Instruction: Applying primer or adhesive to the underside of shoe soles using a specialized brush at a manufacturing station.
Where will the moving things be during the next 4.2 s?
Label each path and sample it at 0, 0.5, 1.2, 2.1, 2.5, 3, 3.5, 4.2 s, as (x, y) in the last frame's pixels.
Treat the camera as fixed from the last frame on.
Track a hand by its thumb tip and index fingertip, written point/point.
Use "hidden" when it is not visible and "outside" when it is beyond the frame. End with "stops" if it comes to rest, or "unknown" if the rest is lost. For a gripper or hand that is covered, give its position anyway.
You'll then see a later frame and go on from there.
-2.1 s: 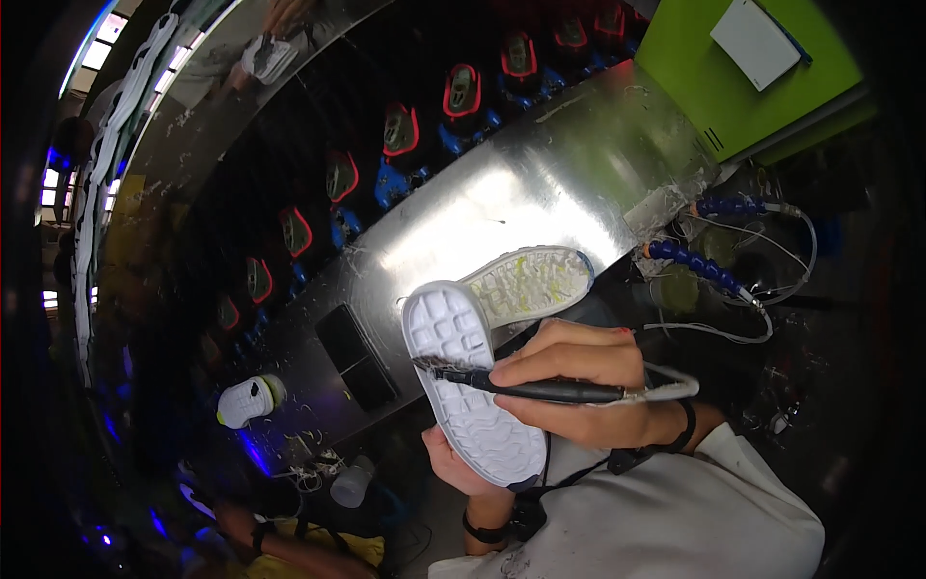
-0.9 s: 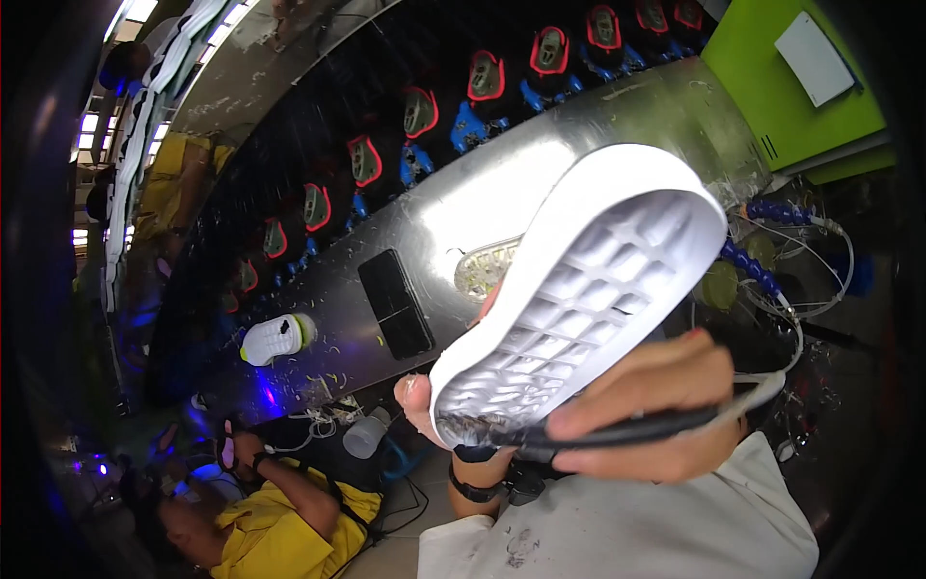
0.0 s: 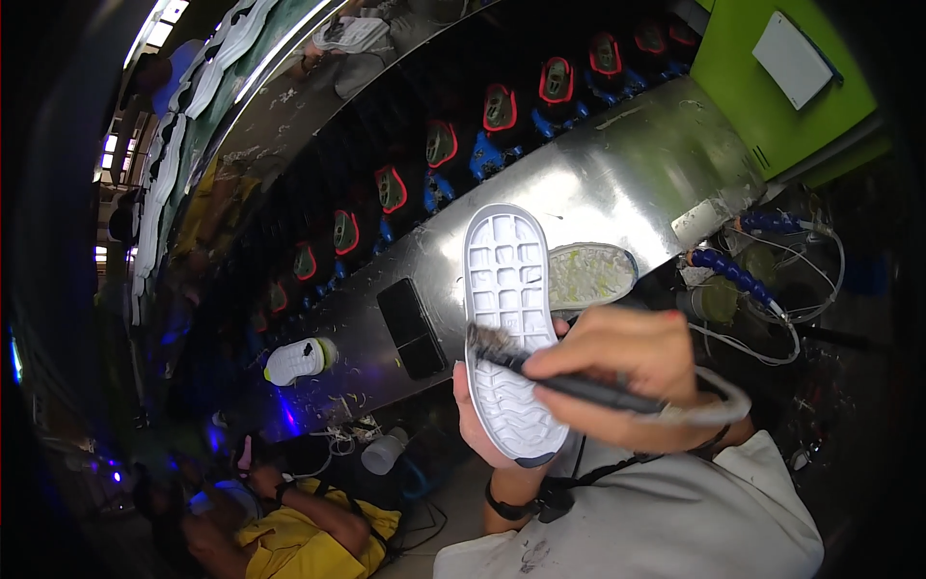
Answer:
black glue brush with hose: (572, 384) (740, 362) (674, 313) (536, 438) (561, 437) (557, 373) (533, 462) (499, 500)
white shoe sole: (512, 333) (488, 85) outside hidden hidden hidden hidden hidden
white shoe sole: hidden outside (288, 57) (501, 354) (563, 346) (501, 376) (496, 355) (513, 363)
left hand: (440, 376)/(489, 300) (380, 110)/(444, 22) (345, 119)/(256, 130) (478, 396)/(515, 355) (491, 350)/(546, 344) (466, 391)/(492, 356) (452, 382)/(494, 332) (377, 413)/(448, 305)
right hand: (554, 397)/(547, 368) (741, 397)/(749, 344) (676, 341)/(671, 304) (528, 444)/(519, 427) (549, 455)/(529, 434) (544, 382)/(537, 356) (524, 471)/(508, 451) (502, 519)/(472, 505)

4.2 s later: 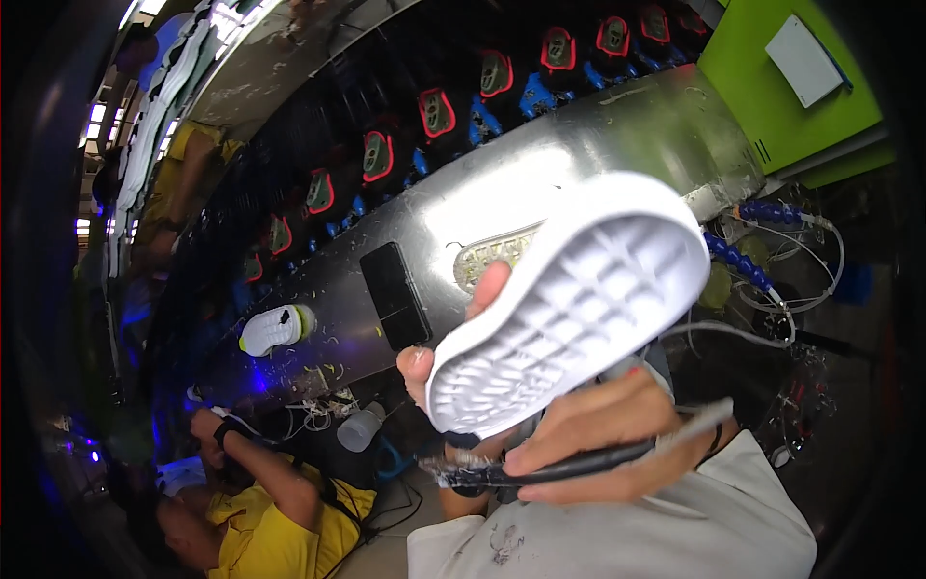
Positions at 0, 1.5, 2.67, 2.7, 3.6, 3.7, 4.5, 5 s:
black glue brush with hose: (557, 468) (652, 330) (561, 478) (559, 466) (533, 443) (541, 383) (543, 442) (617, 332)
white shoe sole: hidden (520, 330) (472, 313) (430, 320) (468, 334) (477, 326) (529, 296) outside
white shoe sole: (179, 49) (179, 49) hidden hidden hidden hidden hidden (197, 29)
left hand: (401, 369)/(493, 244) (528, 373)/(531, 331) (423, 355)/(466, 343) (405, 362)/(447, 341) (418, 355)/(454, 303) (406, 360)/(436, 296) (371, 363)/(479, 254) outside/(220, 17)
right hand: (554, 493)/(532, 476) (635, 354)/(643, 321) (553, 480)/(528, 474) (560, 483)/(536, 479) (520, 456)/(505, 438) (525, 422)/(512, 396) (526, 465)/(507, 438) (619, 365)/(617, 338)

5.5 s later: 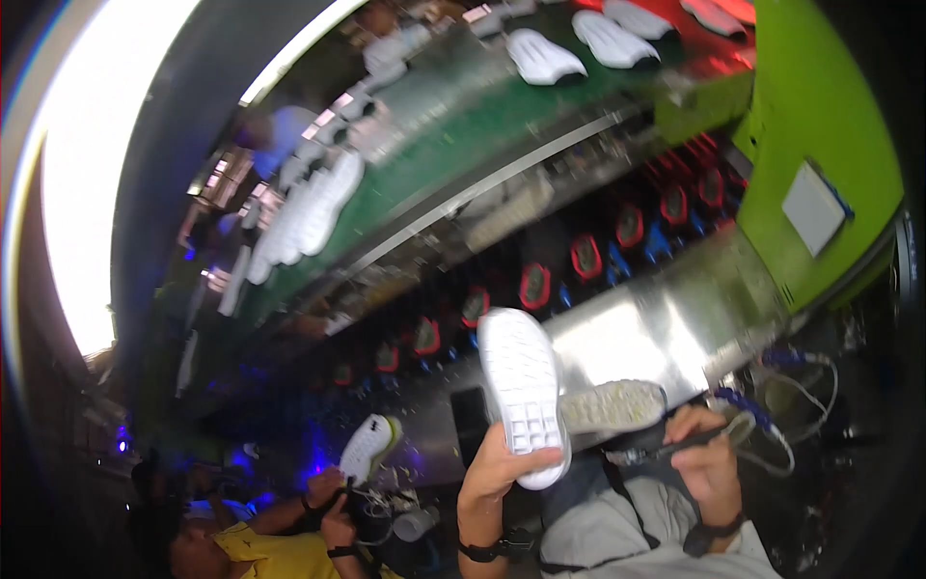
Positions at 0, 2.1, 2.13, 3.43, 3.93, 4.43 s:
black glue brush with hose: (668, 447) (561, 494) (550, 511) (643, 475) (636, 451) (684, 458)
white shoe sole: (524, 395) (537, 476) (539, 473) (498, 131) (524, 84) (524, 84)
white shoe sole: (331, 200) (331, 200) (331, 200) (331, 200) (370, 172) (389, 216)
left hand: (555, 452)/(550, 411) (496, 508)/(527, 479) (496, 506)/(525, 472) (444, 178)/(454, 147) (373, 203)/(346, 204) (435, 279)/(371, 242)
right hand: (675, 462)/(681, 437) (553, 503)/(553, 482) (551, 520)/(549, 500) (640, 498)/(642, 475) (630, 467)/(632, 448) (674, 470)/(683, 443)

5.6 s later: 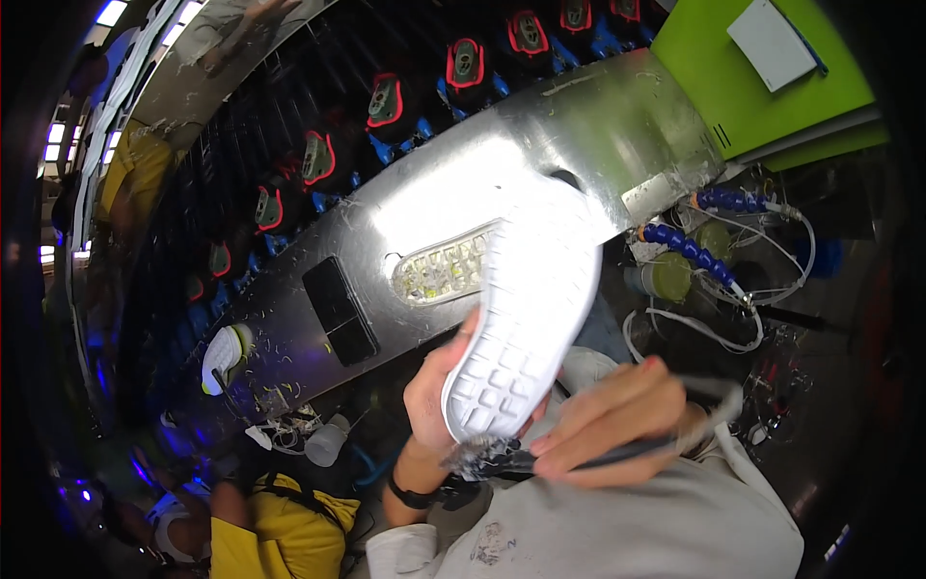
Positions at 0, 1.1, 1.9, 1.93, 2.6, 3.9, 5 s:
black glue brush with hose: (572, 457) (491, 451) (520, 431) (494, 416) (613, 338) (549, 440) (495, 464)
white shoe sole: (524, 311) (455, 320) (398, 313) (370, 309) hidden hidden hidden
white shoe sole: hidden hidden hidden hidden (109, 33) (520, 346) (418, 348)
left hand: (446, 343)/(517, 323) (400, 368)/(433, 306) (306, 357)/(411, 237) (295, 350)/(400, 221) (181, 55)/(135, 84) (426, 354)/(498, 336) (370, 389)/(399, 323)
right hand: (548, 465)/(526, 455) (490, 438)/(474, 422) (474, 489)/(441, 455) (476, 479)/(446, 445) (605, 363)/(606, 333) (531, 479)/(504, 474) (475, 467)/(461, 453)

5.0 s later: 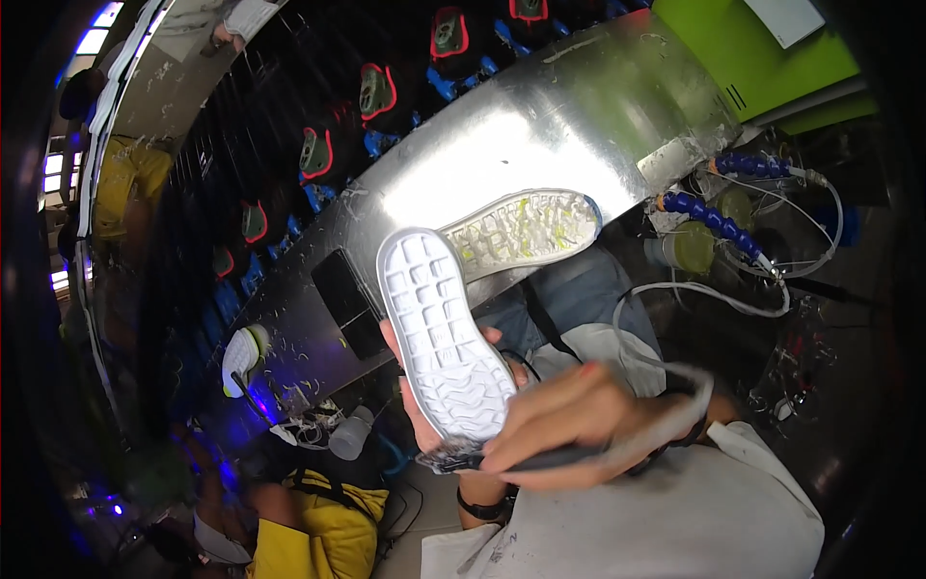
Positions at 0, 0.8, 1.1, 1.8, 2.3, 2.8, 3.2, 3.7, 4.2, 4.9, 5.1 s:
black glue brush with hose: (532, 457) (520, 410) (596, 409) (618, 304) (461, 447) (551, 466) (564, 432) (473, 443) (545, 492) (475, 540) (626, 374)
white shoe sole: (443, 339) (429, 315) outside hidden hidden hidden hidden hidden hidden hidden hidden
white shoe sole: hidden hidden hidden (417, 300) (434, 401) (480, 325) (352, 419) (425, 364) (459, 334) (317, 258) hidden
left hand: (394, 385)/(420, 312) (319, 391)/(374, 271) outside (465, 333)/(453, 299) (428, 438)/(452, 404) (422, 355)/(490, 322) (350, 437)/(375, 385) (414, 406)/(440, 347) (362, 356)/(418, 268) (218, 357)/(269, 175) unknown
right hand: (512, 462)/(496, 449) (486, 486)/(454, 456) (594, 447)/(575, 411) (615, 333)/(617, 295) (458, 445)/(436, 431) (535, 468)/(517, 462) (551, 457)/(535, 442) (464, 423)/(442, 404) (537, 491)/(516, 488) (472, 540)/(428, 529) (588, 417)/(583, 369)

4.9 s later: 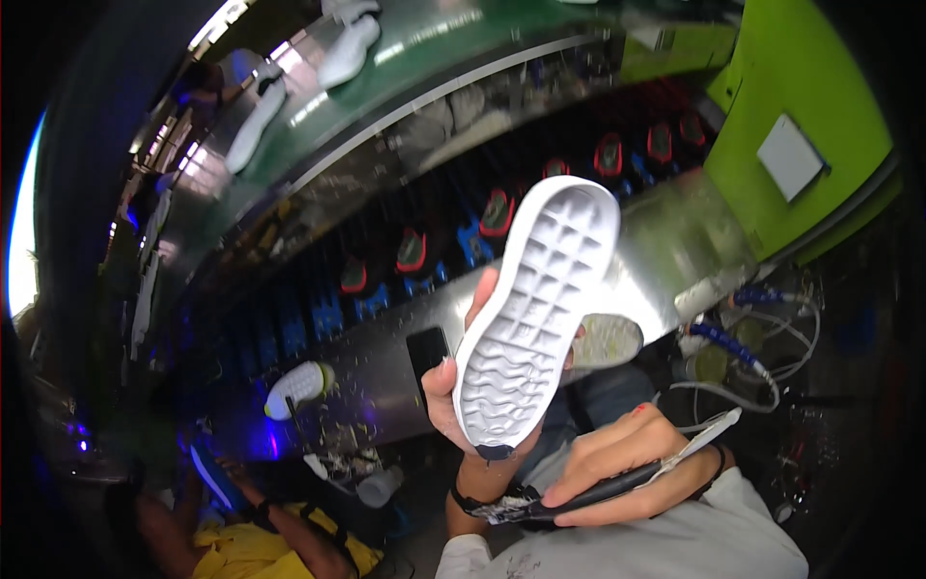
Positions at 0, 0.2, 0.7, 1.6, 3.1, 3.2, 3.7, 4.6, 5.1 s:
black glue brush with hose: (582, 494) (665, 395) (664, 389) (568, 484) (571, 489) (588, 487) (606, 487) (566, 464) (614, 501)
white shoe sole: (535, 316) (511, 24) outside hidden hidden hidden hidden hidden hidden
white shoe sole: (349, 52) (349, 52) (405, 173) (523, 412) (524, 408) (521, 410) (576, 396) (530, 401) (564, 400)
left hand: (432, 357)/(485, 260) (415, 55)/(389, 42) (469, 239)/(416, 217) (498, 445)/(549, 412) (468, 436)/(504, 388) (462, 427)/(496, 378) (502, 408)/(565, 363) (461, 425)/(509, 376) (460, 408)/(551, 372)
right hand: (574, 501)/(556, 483) (644, 422)/(645, 391) (660, 408)/(664, 383) (568, 483)/(558, 468) (567, 490)/(558, 477) (576, 504)/(566, 491) (597, 494)/(586, 476) (557, 470)/(551, 455) (621, 513)/(606, 512)

